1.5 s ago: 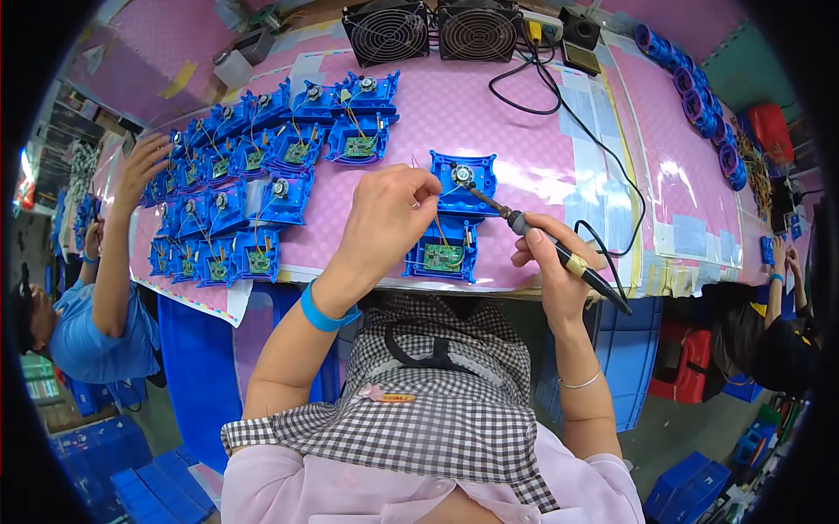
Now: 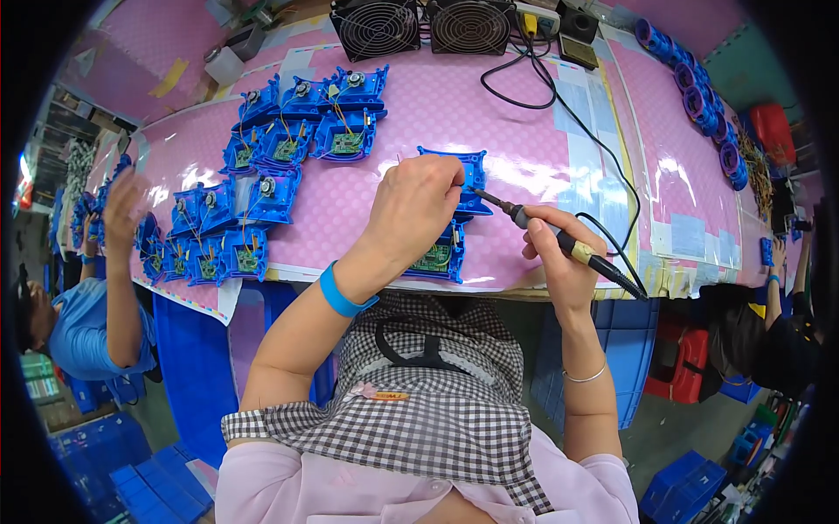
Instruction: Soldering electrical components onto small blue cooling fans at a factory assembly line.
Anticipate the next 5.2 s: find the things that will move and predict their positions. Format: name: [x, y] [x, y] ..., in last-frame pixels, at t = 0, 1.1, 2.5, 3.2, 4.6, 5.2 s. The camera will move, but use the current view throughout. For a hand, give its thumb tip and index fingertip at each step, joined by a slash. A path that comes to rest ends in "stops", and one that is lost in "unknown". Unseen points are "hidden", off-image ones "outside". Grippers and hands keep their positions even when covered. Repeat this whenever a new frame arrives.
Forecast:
soldering iron: hidden [556, 233] [570, 241] [545, 236] [690, 187] [691, 123]
blue housing half with motor: [464, 176] [464, 176] [464, 176] [464, 176] [464, 176] [440, 183]
left hand: [451, 186]/[450, 182] [453, 198]/[452, 188] [437, 183]/[436, 175] [432, 189]/[431, 181] [425, 192]/[421, 186] [461, 240]/[436, 223]

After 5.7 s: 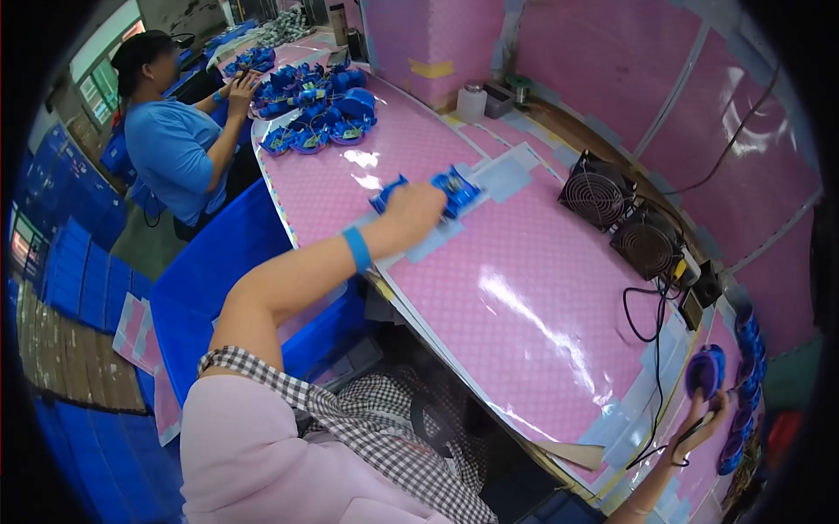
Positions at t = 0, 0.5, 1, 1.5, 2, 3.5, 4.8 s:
soldering iron: [701, 422] [580, 407] [602, 375] [601, 421] [574, 423] [585, 422] [591, 426]
blue housing half with motor: [455, 191] [416, 129] stops
blue housing half with circuit board: [389, 199] [378, 144] stops
blue housing half with motor: [705, 372] [559, 353] [603, 335] [574, 346] stops
blue housing half with circuit board: [705, 372] [542, 362] [539, 374] [526, 382] stops
left hand: [434, 210]/[428, 210] [446, 230]/[415, 284] [520, 365]/[495, 350] [500, 294]/[507, 299] [535, 330]/[542, 325] [556, 346]/[563, 341] [537, 328]/[536, 317]
right hand: [702, 393]/[718, 390] [560, 378]/[590, 365] [585, 363]/[597, 365] [575, 410]/[584, 411] [573, 413]/[577, 400] [581, 406]/[586, 394] [587, 410]/[593, 400]

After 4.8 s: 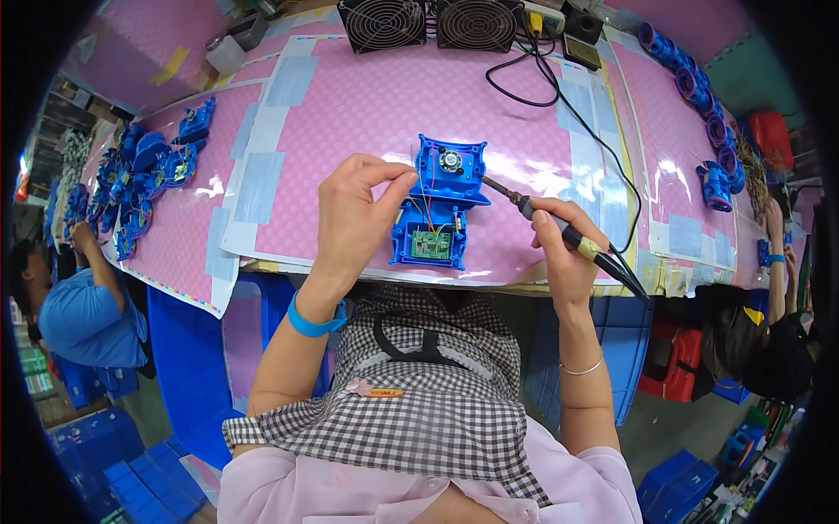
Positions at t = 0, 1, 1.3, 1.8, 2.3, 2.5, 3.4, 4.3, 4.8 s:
soldering iron: [557, 227] [551, 227] [547, 227] [553, 229] [549, 229] [551, 232] [552, 233] [534, 223] [555, 225]
left hand: [411, 178]/[404, 168] [447, 175]/[446, 161] [451, 179]/[448, 171] [449, 186]/[448, 177] [448, 187]/[446, 178] [448, 187]/[446, 178] [446, 174]/[447, 160] [438, 178]/[432, 171] [440, 179]/[434, 170]
right hand: [539, 214]/[537, 199] [530, 213]/[529, 199] [526, 216]/[525, 200] [532, 215]/[530, 201] [526, 216]/[525, 203] [526, 220]/[526, 208] [532, 220]/[532, 205] [513, 211]/[512, 195] [534, 210]/[534, 194]

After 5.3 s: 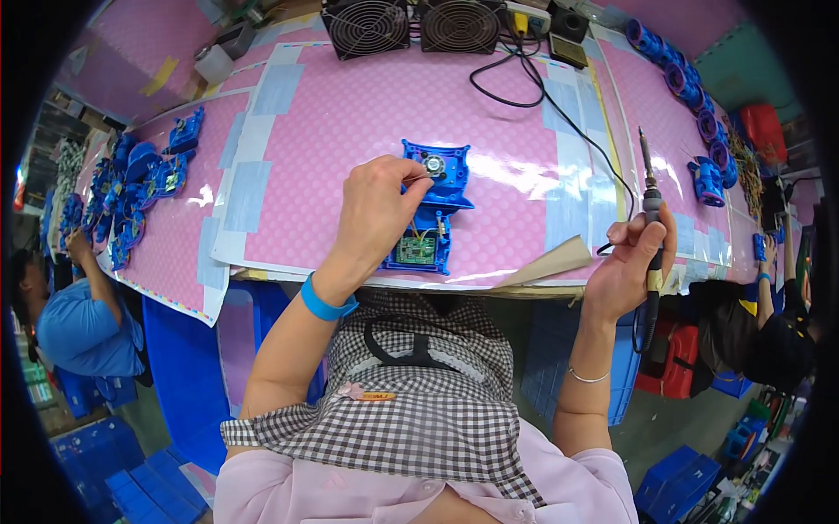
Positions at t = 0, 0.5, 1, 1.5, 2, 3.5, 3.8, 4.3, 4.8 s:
soldering iron: [652, 229] [703, 253] [701, 190] [594, 178] [526, 189] [531, 137] [511, 174] [550, 244] [527, 240]
blue housing half with motor: [437, 172] [437, 172] [317, 159] [165, 208] [159, 212] stops
blue housing half with circuit board: [418, 246] [418, 246] [262, 222] [143, 238] [148, 250] stops
blue housing half with motor: [707, 181] [707, 181] [697, 160] [538, 157] [464, 184] [485, 107] [456, 141] [454, 174] [454, 174]
blue housing half with circuit board: hidden [715, 189] [697, 160] [535, 164] [459, 193] [395, 243] [427, 235] [434, 252] [434, 252]
left hand: [425, 181]/[421, 173] [423, 185]/[412, 177] [314, 199]/[309, 201] [161, 234]/[153, 226] [413, 225]/[414, 236] [378, 245]/[357, 249] [403, 234]/[383, 238] [374, 176]/[391, 158] [419, 176]/[423, 167]
right hand: [657, 228]/[655, 203] [705, 213]/[716, 214] [692, 167]/[708, 168] [551, 184]/[575, 151] [500, 228]/[514, 189] [507, 124]/[522, 120] [491, 177]/[496, 176] [543, 233]/[536, 219] [508, 227]/[507, 210]

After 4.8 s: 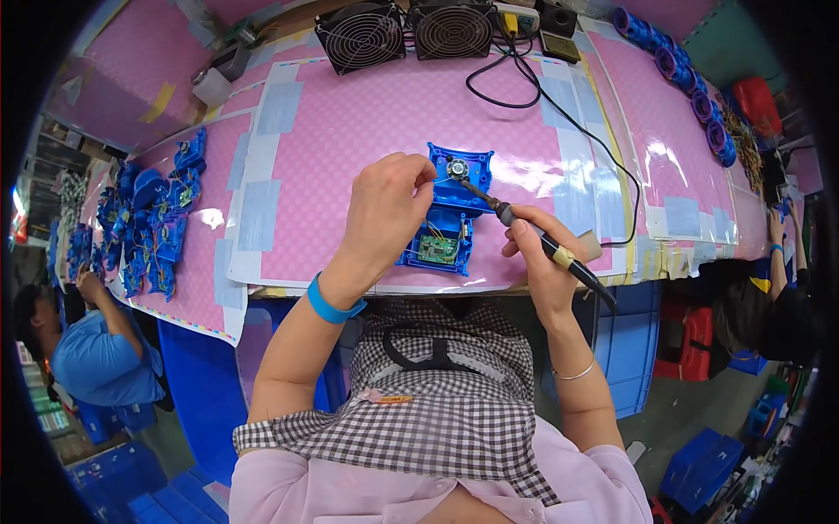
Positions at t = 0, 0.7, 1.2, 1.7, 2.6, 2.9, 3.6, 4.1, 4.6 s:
soldering iron: [535, 236] [566, 234] [555, 227] [554, 228] [560, 230] [566, 230] [570, 235] [568, 233] [542, 233]
left hand: [425, 182]/[428, 173] [439, 196]/[439, 189] [453, 189]/[457, 176] [454, 182]/[455, 170] [454, 192]/[451, 184] [456, 200]/[454, 194] [455, 199]/[454, 196] [389, 202]/[380, 203] [432, 191]/[430, 190]
right hand: [516, 225]/[513, 208] [549, 225]/[546, 208] [536, 218]/[533, 203] [536, 221]/[533, 205] [538, 222]/[536, 210] [543, 221]/[542, 205] [548, 225]/[546, 208] [550, 225]/[548, 206] [522, 226]/[522, 209]

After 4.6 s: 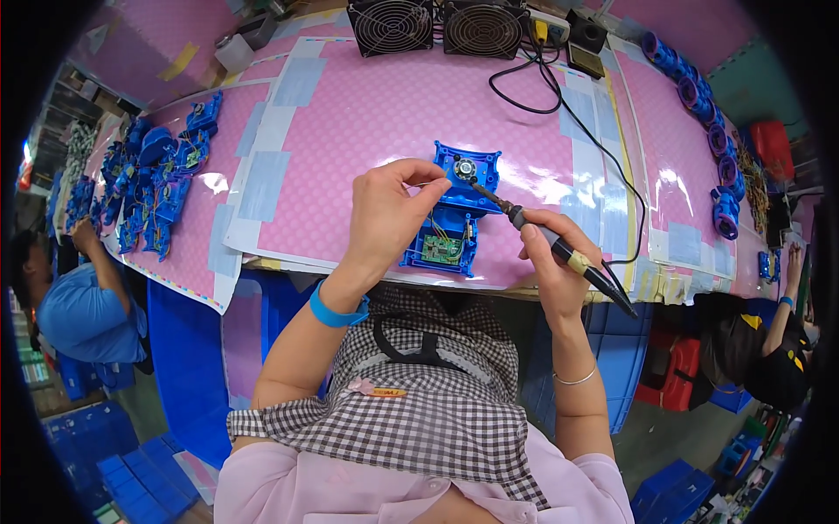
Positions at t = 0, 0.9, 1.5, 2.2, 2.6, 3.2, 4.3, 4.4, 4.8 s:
soldering iron: [545, 238] [593, 235] [696, 289] [707, 263] [719, 295] [714, 224] [623, 160] [635, 179] [463, 253]
blue housing half with motor: [467, 174] [467, 174] [467, 174] [396, 133] hidden hidden hidden hidden hidden
blue housing half with circuit board: [442, 246] [442, 246] [442, 246] [325, 177] hidden hidden hidden hidden hidden
blue housing half with motor: [725, 212] [725, 212] [725, 212] [725, 212] [725, 212] [718, 195] [511, 223] [490, 201] [453, 165]
blue housing half with circuit board: hidden hidden hidden hidden hidden [712, 191] [625, 144] [637, 160] [463, 225]
left hand: [440, 182]/[438, 181] [450, 185]/[448, 178] [449, 186]/[448, 182] [382, 164]/[373, 165] [295, 133]/[309, 165] [315, 168]/[328, 176] [478, 240]/[471, 226] [458, 210]/[448, 207] [303, 138]/[326, 156]
right hand: [527, 229]/[528, 212] [578, 222]/[579, 200] [704, 263]/[704, 246] [708, 255]/[704, 236] [717, 271]/[715, 254] [712, 216]/[723, 208] [624, 158]/[625, 154] [632, 172]/[637, 170] [456, 261]/[456, 248]

